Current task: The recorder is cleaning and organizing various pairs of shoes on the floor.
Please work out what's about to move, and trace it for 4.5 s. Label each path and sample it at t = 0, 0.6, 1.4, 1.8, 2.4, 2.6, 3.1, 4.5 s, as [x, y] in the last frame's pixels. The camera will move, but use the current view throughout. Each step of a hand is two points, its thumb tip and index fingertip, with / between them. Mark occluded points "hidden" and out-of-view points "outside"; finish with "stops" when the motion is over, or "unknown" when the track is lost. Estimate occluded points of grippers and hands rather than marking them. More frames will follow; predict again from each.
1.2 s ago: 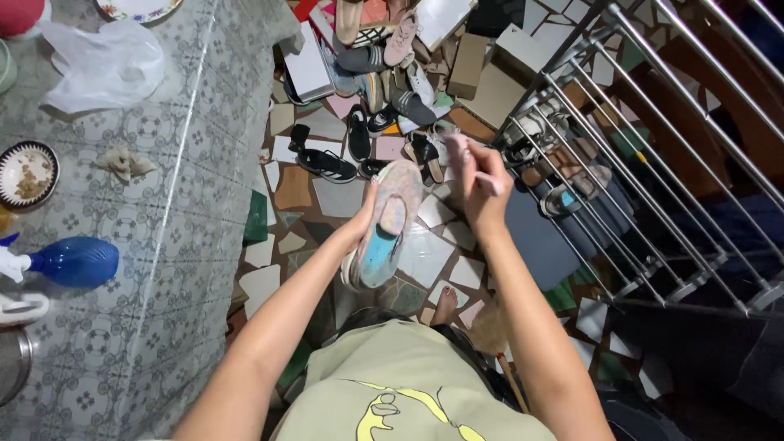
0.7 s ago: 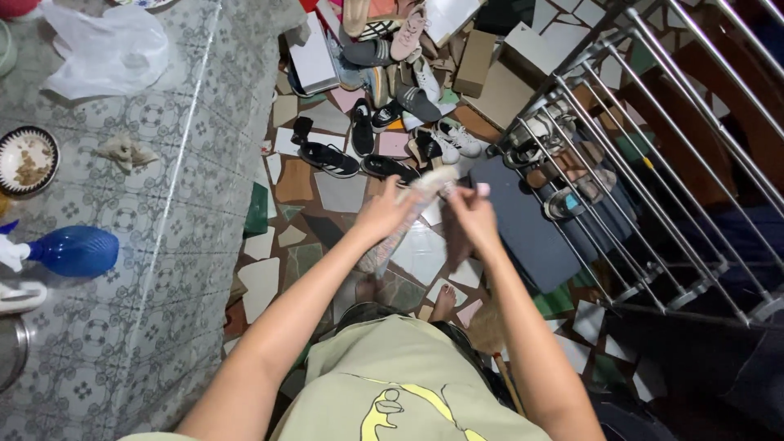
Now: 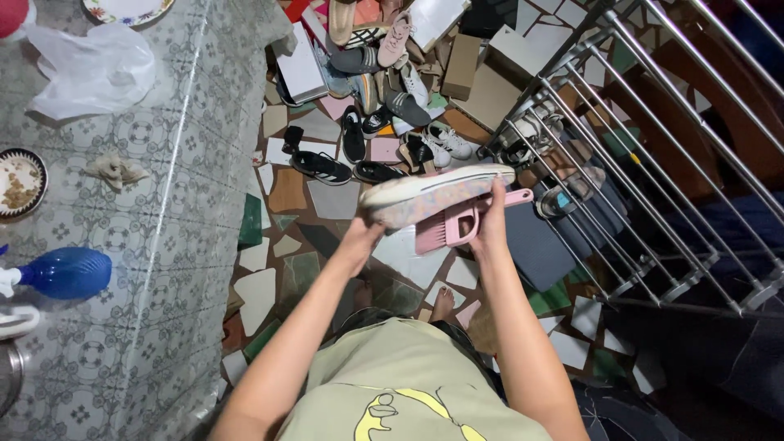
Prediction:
pastel slip-on sneaker with blue insole: [435, 196] [420, 177] [424, 199] [438, 183] [361, 208] [352, 205] [363, 216] [411, 258]
pink hand brush: [461, 223] [447, 197] [458, 217] [465, 198] [431, 221] [483, 200] [456, 211] [477, 209]
left hand: [388, 221]/[380, 196] [392, 190]/[382, 179] [410, 221]/[411, 173] [400, 190]/[402, 182] [353, 194]/[355, 189] [324, 199]/[323, 194] [334, 214]/[328, 213] [408, 219]/[423, 227]
right hand: [500, 179]/[467, 174] [457, 198]/[459, 181] [443, 235]/[462, 174] [418, 208]/[461, 176] [451, 213]/[448, 200] [468, 198]/[464, 184] [444, 220]/[441, 203] [492, 197]/[494, 189]

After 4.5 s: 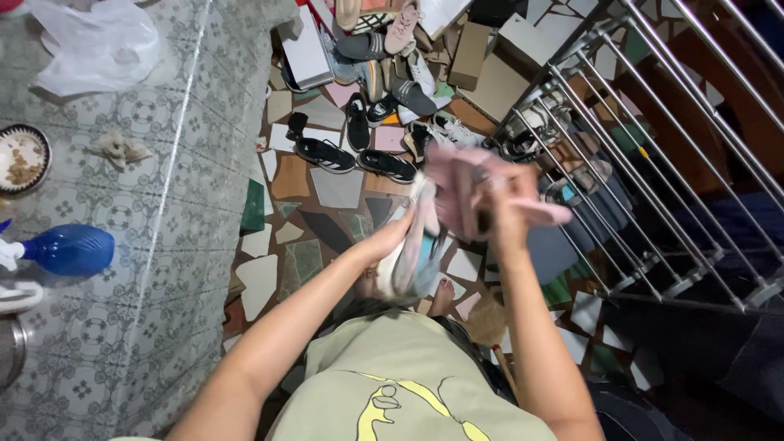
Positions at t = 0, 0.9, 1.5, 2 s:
pastel slip-on sneaker with blue insole: [412, 243] [388, 199] [386, 204] [398, 199]
pink hand brush: [480, 192] [477, 178] [440, 219] [459, 195]
left hand: [409, 203]/[424, 211] [374, 189]/[382, 202] [368, 188]/[376, 210] [379, 187]/[399, 198]
right hand: [496, 180]/[498, 173] [479, 162]/[479, 158] [432, 192]/[422, 183] [473, 172]/[469, 167]

